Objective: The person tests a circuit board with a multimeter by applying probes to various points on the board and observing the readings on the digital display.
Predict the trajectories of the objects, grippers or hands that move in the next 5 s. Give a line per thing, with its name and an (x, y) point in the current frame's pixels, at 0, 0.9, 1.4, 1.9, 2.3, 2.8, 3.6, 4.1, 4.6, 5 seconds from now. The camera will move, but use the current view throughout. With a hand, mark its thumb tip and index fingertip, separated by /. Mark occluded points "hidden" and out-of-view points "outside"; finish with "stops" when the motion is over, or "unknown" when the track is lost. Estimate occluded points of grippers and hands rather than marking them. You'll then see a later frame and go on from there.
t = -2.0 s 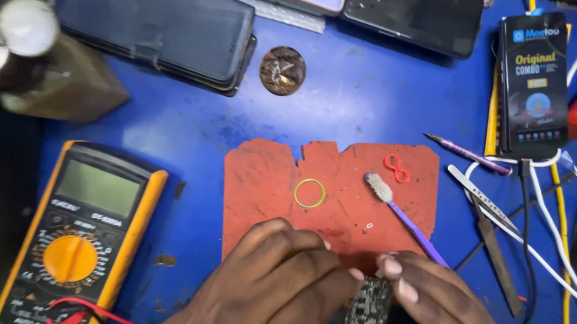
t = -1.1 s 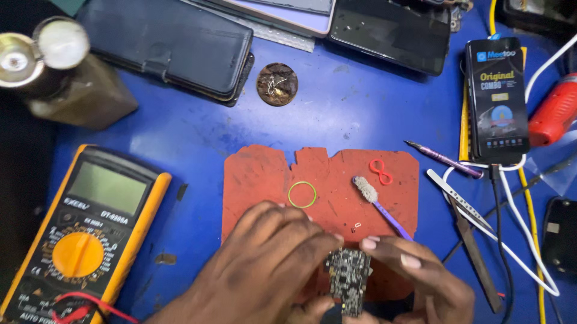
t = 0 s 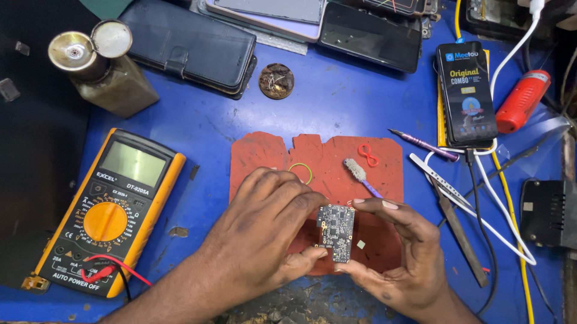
small phone circuit board: (336, 231) (334, 232) (335, 241) (321, 233) (321, 230) (320, 231) (311, 236) (316, 245) (305, 230) (305, 230)
purple toothbrush: (373, 192) (373, 192) (373, 192) (373, 192) (379, 204) (381, 202) (367, 202) stops
left hand: (320, 259)/(321, 201) (319, 260)/(321, 201) (320, 259)/(312, 223) (307, 232)/(302, 217) (316, 264)/(311, 214) (303, 239)/(305, 221) (302, 223)/(300, 208) (292, 265)/(300, 260) (284, 227)/(294, 212) (277, 224)/(292, 210)
right hand: (338, 268)/(389, 211) (337, 266)/(386, 210) (349, 254)/(358, 232) (370, 215)/(378, 192) (377, 209)/(379, 191) (380, 206)/(384, 189) (357, 225)/(360, 217) (360, 222)/(362, 214) (366, 215)/(370, 212) (367, 215)/(370, 212)

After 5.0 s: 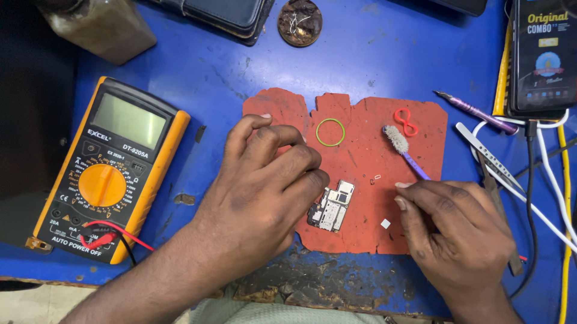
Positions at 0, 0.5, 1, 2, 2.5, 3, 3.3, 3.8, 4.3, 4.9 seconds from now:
small phone circuit board: (331, 207) (330, 219) (369, 198) (367, 202) (365, 201) (373, 188) (371, 183) (371, 185) (325, 221) (325, 221)
left hand: (298, 196)/(318, 183) (304, 198)/(320, 167) (328, 234)/(329, 189) (341, 226)/(328, 220) (343, 227)/(327, 224) (337, 211)/(338, 205) (334, 202)/(342, 198) (334, 205)/(345, 198) (185, 196)/(192, 205) (141, 293)/(127, 279)
right hand: (403, 193)/(409, 190) (335, 247)/(349, 208) (400, 200)/(396, 184) (401, 188)/(382, 193) (400, 186)/(381, 193) (415, 177)/(394, 176) (415, 177)/(393, 178) (415, 180)/(395, 180) (381, 180)/(376, 162) (438, 254)/(417, 242)

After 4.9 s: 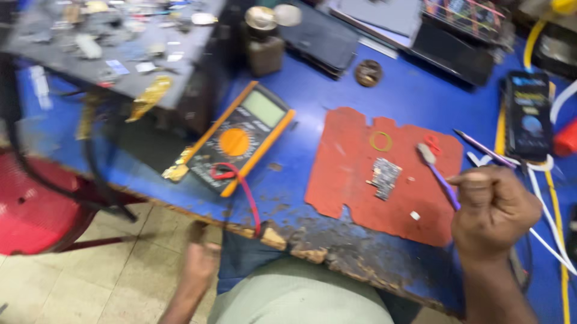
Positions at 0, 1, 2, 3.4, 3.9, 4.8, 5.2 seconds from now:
orange and black digital multimeter: (240, 138) (258, 141) (249, 144) stops
red multimeter probe: hidden (196, 279) (238, 154) (361, 185) (376, 193) (380, 181) (379, 179)
black multimeter probe: hidden hidden hidden (454, 212) (438, 225) (429, 201) (440, 200)
left hand: (215, 237)/(204, 224) (209, 271)/(204, 284) (250, 144)/(252, 131) (398, 187)/(406, 186) (418, 180)/(409, 155) (391, 183)/(391, 171) (389, 182)/(391, 171)
right hand: (484, 168)/(466, 182) (240, 150)/(255, 145) (396, 248)/(404, 238) (436, 212)/(454, 204) (407, 219)/(425, 213) (410, 198)/(425, 190) (417, 200)/(428, 191)

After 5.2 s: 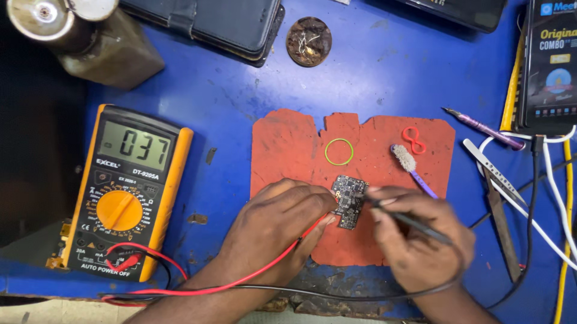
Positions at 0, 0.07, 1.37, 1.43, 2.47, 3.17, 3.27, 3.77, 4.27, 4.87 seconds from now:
red multimeter probe: (316, 222) (317, 223) (314, 230) (314, 231) (312, 232) (314, 235) (314, 235) (309, 235) stops
black multimeter probe: (406, 220) (411, 209) (404, 222) (404, 223) (402, 225) (409, 230) (409, 230) (404, 228) stops
left hand: (331, 223)/(332, 208) (332, 224)/(333, 208) (329, 227)/(338, 209) (331, 227)/(337, 209) (331, 226)/(336, 206) (325, 228)/(336, 210) (325, 230)/(337, 210) (327, 226)/(334, 207) (321, 233)/(330, 214) (328, 226)/(334, 210)
right hand: (376, 215)/(390, 207) (389, 210)/(403, 201) (379, 209)/(398, 207) (379, 209)/(398, 207) (376, 212)/(395, 209) (382, 219)/(401, 215) (382, 219)/(401, 216) (378, 217)/(396, 215) (380, 218)/(397, 220) (377, 217)/(395, 215)

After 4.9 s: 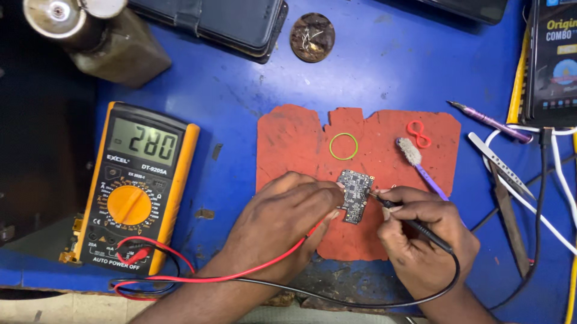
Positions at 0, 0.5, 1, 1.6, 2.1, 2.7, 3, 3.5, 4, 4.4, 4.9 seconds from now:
left hand: (335, 219)/(341, 203) (339, 216)/(341, 202) (336, 219)/(340, 202) (330, 220)/(336, 199) (331, 221)/(340, 199) (335, 218)/(339, 201) (334, 218)/(339, 202) (332, 219)/(338, 205) (327, 221)/(337, 202) stops

